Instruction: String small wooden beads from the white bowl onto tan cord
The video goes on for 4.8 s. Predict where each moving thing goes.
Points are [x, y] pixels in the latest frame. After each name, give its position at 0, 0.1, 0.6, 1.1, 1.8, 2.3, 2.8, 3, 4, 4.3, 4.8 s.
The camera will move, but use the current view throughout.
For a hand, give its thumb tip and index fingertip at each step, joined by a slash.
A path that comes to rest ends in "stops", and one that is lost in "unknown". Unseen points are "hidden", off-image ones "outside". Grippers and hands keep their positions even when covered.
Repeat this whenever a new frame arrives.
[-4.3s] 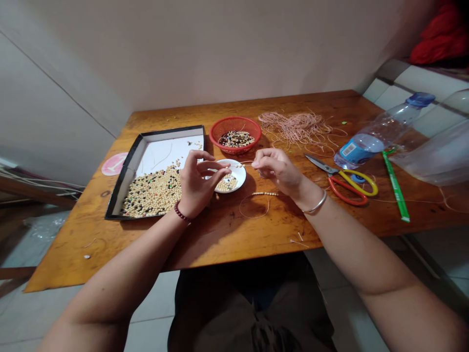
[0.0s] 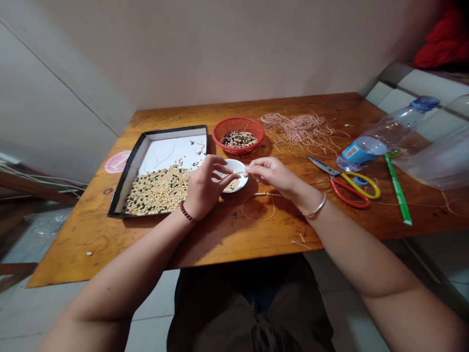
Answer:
left hand: [238, 177]/[226, 165] [238, 176]/[226, 166] [228, 165]/[212, 158] [229, 166]/[212, 158] [230, 168]/[214, 159] [232, 169]/[216, 160] [233, 170]/[215, 160] [233, 170]/[216, 161] [234, 173]/[221, 161] stops
right hand: [243, 169]/[247, 177] [245, 162]/[246, 176] [261, 160]/[263, 169] [259, 166]/[262, 169] [258, 169]/[259, 172] [258, 168]/[257, 173] [258, 169]/[259, 173] [258, 169]/[258, 173] [257, 164]/[258, 171] stops

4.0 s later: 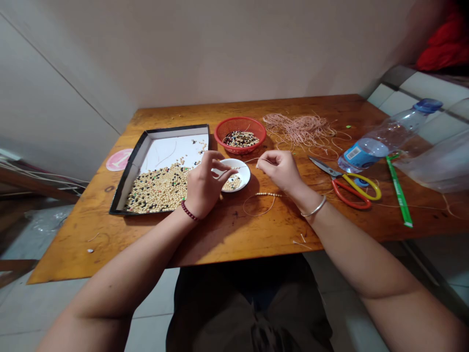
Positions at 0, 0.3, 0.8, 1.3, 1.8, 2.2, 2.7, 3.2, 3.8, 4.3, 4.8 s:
left hand: [236, 172]/[223, 160] [235, 172]/[222, 159] [235, 172]/[223, 160] [235, 172]/[223, 160] [236, 172]/[224, 161] [239, 174]/[225, 162] [238, 172]/[219, 155] [236, 170]/[217, 154] [236, 171]/[217, 154] [241, 174]/[222, 153] [237, 188]/[235, 174]
right hand: [259, 164]/[260, 171] [260, 162]/[261, 169] [260, 162]/[260, 169] [263, 160]/[264, 166] [255, 160]/[257, 163] [243, 172]/[243, 173] [247, 166]/[251, 168] [247, 170]/[256, 173] [248, 170]/[260, 173] [243, 173]/[243, 173] [256, 153]/[253, 157]

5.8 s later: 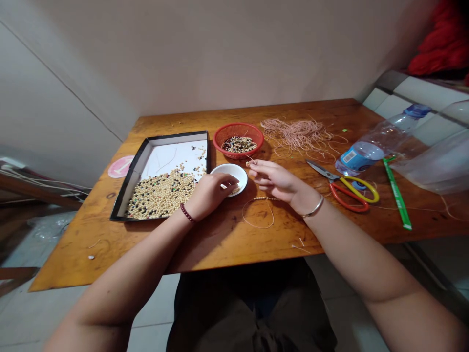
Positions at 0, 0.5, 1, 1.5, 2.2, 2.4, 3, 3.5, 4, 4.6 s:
left hand: [237, 187]/[236, 186] [237, 187]/[237, 185] [237, 187]/[238, 185] [234, 177]/[234, 174] [235, 176]/[233, 174] [234, 177]/[233, 175] [235, 182]/[233, 180] [235, 176]/[235, 168] [236, 194]/[232, 185] [235, 189]/[231, 189]
right hand: [248, 168]/[251, 169] [253, 166]/[247, 164] [254, 164]/[246, 166] [248, 168]/[247, 173] [243, 170]/[249, 179] [243, 173]/[249, 181] [242, 179]/[245, 183] [238, 172]/[242, 180] [250, 159]/[251, 167] [245, 164]/[248, 174]

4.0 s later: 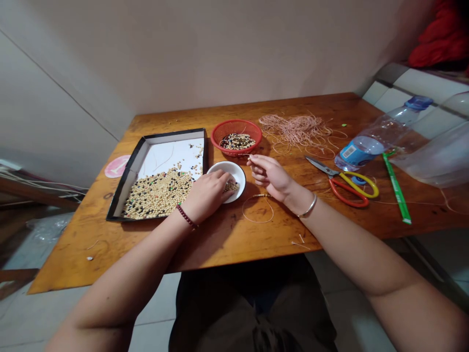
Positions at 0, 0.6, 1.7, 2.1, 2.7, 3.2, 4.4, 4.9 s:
left hand: [235, 192]/[231, 183] [234, 186]/[230, 187] [235, 175]/[229, 170] [235, 176]/[229, 170] [236, 175]/[225, 163] stops
right hand: [248, 156]/[250, 164] [243, 161]/[246, 171] [243, 168]/[248, 177] stops

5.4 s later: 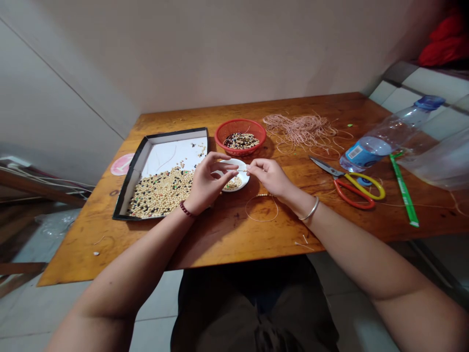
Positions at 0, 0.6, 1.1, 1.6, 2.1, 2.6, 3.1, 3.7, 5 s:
left hand: [240, 173]/[230, 161] [240, 173]/[230, 162] [240, 174]/[230, 162] [240, 173]/[230, 161] [240, 172]/[230, 160] [241, 175]/[231, 161] [239, 172]/[229, 162] [238, 170]/[230, 163] [239, 187]/[233, 189]

